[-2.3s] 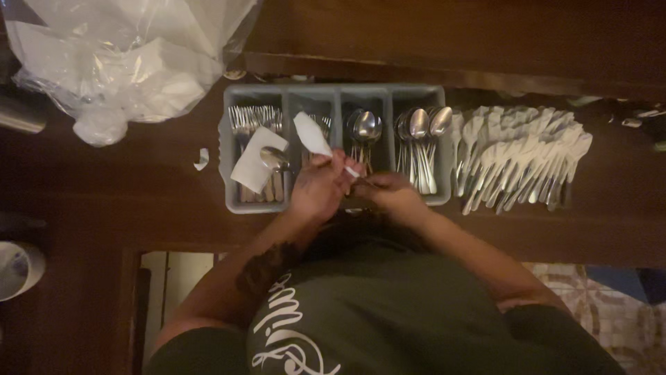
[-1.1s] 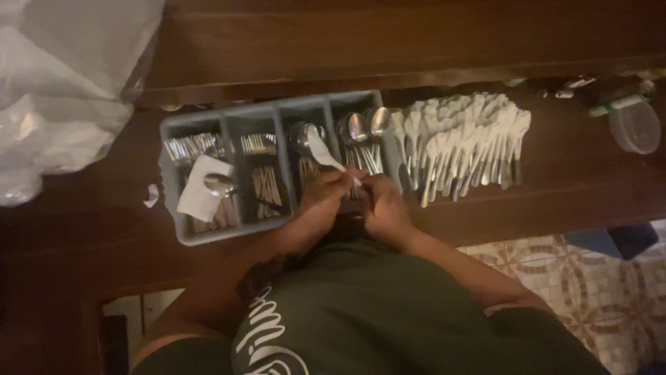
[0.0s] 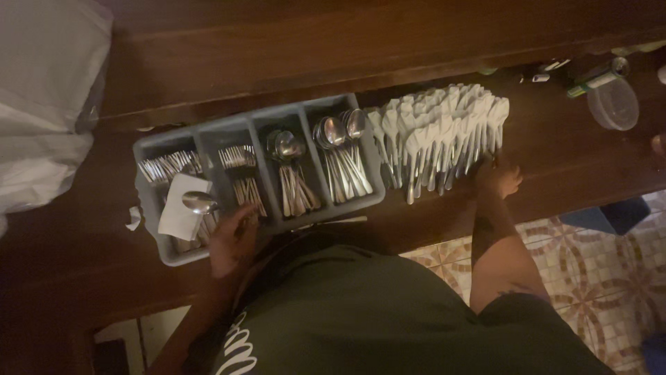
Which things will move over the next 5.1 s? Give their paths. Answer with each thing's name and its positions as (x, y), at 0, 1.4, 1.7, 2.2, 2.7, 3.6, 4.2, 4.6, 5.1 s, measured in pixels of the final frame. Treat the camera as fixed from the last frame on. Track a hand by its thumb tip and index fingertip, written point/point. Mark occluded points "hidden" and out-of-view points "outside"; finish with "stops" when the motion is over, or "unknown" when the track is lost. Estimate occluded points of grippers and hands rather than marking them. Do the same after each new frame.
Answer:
metal fork: hidden hidden (218, 171) (201, 187) (267, 187) (332, 175) (344, 165) (352, 152) (253, 174)
metal spoon: hidden hidden (309, 160) (306, 144) (284, 200) (332, 176) (344, 166) (352, 152) (253, 174)
left hand: (255, 219)/(253, 205) (236, 131)/(235, 123) (213, 174)/(215, 166) (207, 198)/(204, 186) (254, 180)/(251, 160) (242, 195)/(228, 173) (238, 212)/(223, 190) (236, 213)/(225, 194) (157, 211)/(151, 202)
right hand: (489, 153)/(504, 152) (302, 177)/(311, 169) (303, 181)/(305, 161) (305, 163)/(309, 164) (288, 211)/(283, 195) (345, 194)/(342, 187) (346, 185)/(349, 179) (352, 175)/(357, 171) (257, 211)/(256, 202)

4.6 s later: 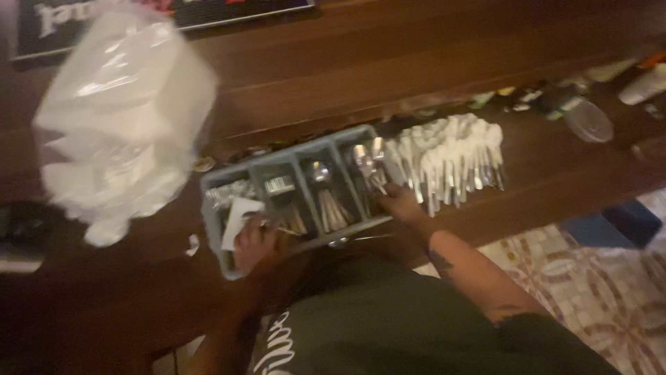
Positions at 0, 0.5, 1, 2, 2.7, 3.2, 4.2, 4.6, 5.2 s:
metal fork: (375, 179) (295, 203) (268, 206) (264, 208) (266, 208) (269, 200) (287, 190) stops
metal spoon: (375, 179) (295, 203) (268, 206) (262, 206) (264, 207) (269, 200) (289, 190) stops
white paper napkin: (239, 220) (239, 220) (229, 226) (225, 223) (220, 222) (237, 214) (283, 226) stops
left hand: (283, 237)/(275, 221) (219, 239)/(214, 232) (224, 241)/(219, 242) (225, 238)/(203, 219) (227, 245)/(193, 220) (241, 246)/(242, 231) (251, 231)/(241, 206) stops
right hand: (377, 198)/(381, 196) (301, 234)/(298, 228) (273, 230)/(284, 225) (269, 236)/(277, 226) (274, 233)/(278, 223) (266, 216)/(272, 225) (280, 222)/(279, 216) stops

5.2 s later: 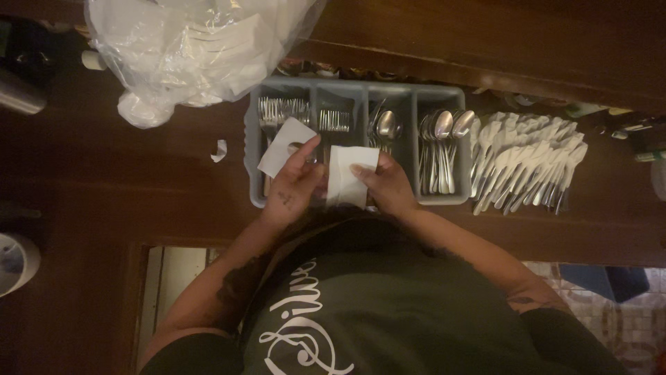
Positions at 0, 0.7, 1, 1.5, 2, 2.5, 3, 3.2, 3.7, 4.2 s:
metal fork: (373, 138) (372, 138) (373, 139) (372, 139) (371, 140) (368, 141) (387, 138) (377, 140) (370, 148) (376, 146)
white paper napkin: (351, 174) (355, 174) (352, 173) (351, 176) (349, 177) (344, 175) (367, 169) (359, 172) (339, 171) (334, 167)
left hand: (322, 172)/(318, 140) (329, 179)/(319, 147) (327, 173)/(325, 150) (336, 179)/(346, 174) (265, 145)/(268, 147) (323, 160)/(341, 163) (257, 149)/(249, 116) (256, 149)/(252, 118) (325, 163)/(327, 131) (312, 166)/(302, 134)
right hand: (354, 168)/(353, 161) (353, 172)/(353, 165) (355, 170)/(351, 161) (351, 173)/(349, 164) (349, 175)/(348, 164) (349, 172)/(345, 163) (368, 161)/(366, 156) (359, 179)/(359, 176) (350, 172)/(350, 164) (363, 165)/(363, 161)

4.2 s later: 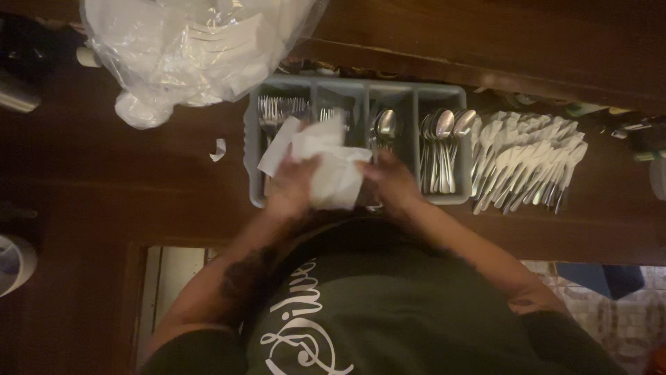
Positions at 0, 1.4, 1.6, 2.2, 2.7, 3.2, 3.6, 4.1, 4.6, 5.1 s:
metal fork: (375, 146) (350, 183) (351, 183) (372, 187) (363, 195) (368, 194) (368, 188) (372, 205) (366, 212) (365, 201)
metal spoon: hidden (350, 183) (351, 183) (372, 187) (363, 195) (368, 194) (368, 188) hidden hidden hidden
white paper napkin: (332, 167) (315, 164) (314, 165) (358, 189) (342, 185) (354, 190) (356, 185) (371, 189) (357, 188) (349, 185)
left hand: (309, 166)/(299, 133) (275, 134)/(316, 139) (317, 164)/(333, 141) (371, 167)/(374, 100) (355, 162)/(360, 97) (367, 169)/(368, 100) (342, 166)/(357, 160) (368, 200)/(362, 194) (356, 176)/(349, 178) (345, 179)/(357, 167)
right hand: (361, 165)/(361, 161) (365, 195)/(346, 178) (366, 195)/(347, 179) (390, 173)/(387, 150) (382, 193)/(360, 164) (375, 161)/(380, 147) (379, 156)/(387, 150) (378, 169)/(384, 157) (364, 174)/(361, 174) (358, 194)/(356, 179)

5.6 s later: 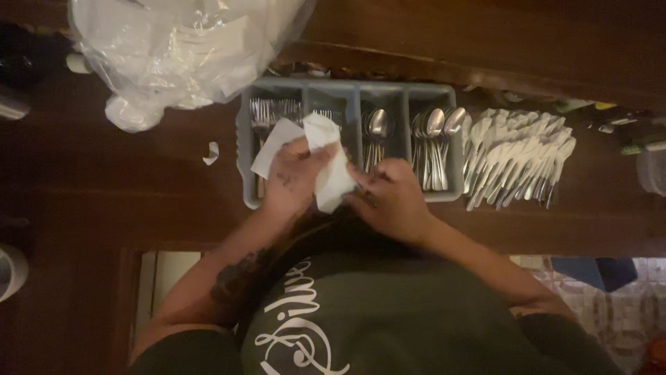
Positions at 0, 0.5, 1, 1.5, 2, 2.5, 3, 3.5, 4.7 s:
white paper napkin: (329, 164) (322, 151) (328, 158) (336, 156) (359, 144) (396, 150) (420, 161) (413, 164) (380, 137)
left hand: (330, 149)/(337, 148) (321, 135)/(328, 130) (324, 151)/(335, 130) (341, 164)/(352, 160) (376, 148)/(378, 151) (399, 164)/(399, 160) (425, 180)/(425, 188) (416, 185)/(417, 188) (389, 157)/(393, 165)
right hand: (350, 202)/(352, 172) (360, 186)/(354, 199) (369, 181)/(361, 190) (383, 188)/(390, 217) (395, 178)/(396, 194) (433, 196)/(427, 218) (433, 223)/(421, 240) (428, 247)/(427, 225) (400, 198)/(394, 210)

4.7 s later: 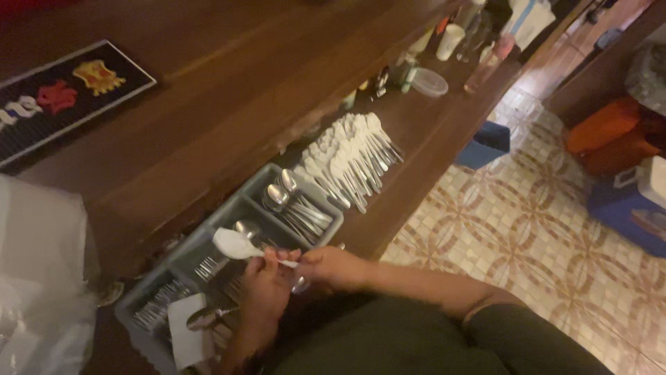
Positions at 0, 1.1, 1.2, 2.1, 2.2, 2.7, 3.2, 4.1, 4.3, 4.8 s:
white paper napkin: (245, 248) (238, 262) (236, 266) (246, 291) (243, 283) (298, 209) (379, 119) (373, 117) stops
metal spoon: hidden hidden hidden hidden hidden hidden hidden hidden (236, 263) (236, 246)
left hand: (268, 252)/(276, 253) (296, 260)/(291, 260) (290, 254)/(287, 262) (307, 277)/(306, 284) (302, 265)/(305, 266) (300, 260)/(288, 244) (243, 344)/(234, 336) outside/(170, 374) (185, 343)/(165, 330) (185, 267)/(182, 264)
right hand: (301, 273)/(308, 282) (303, 284)/(306, 291) (302, 277)/(313, 291) (320, 292)/(325, 295) (312, 281)/(312, 289) (342, 227)/(340, 219) (397, 148)/(402, 143) (289, 259)/(286, 251) (248, 276)/(254, 263) (251, 260)/(252, 252)

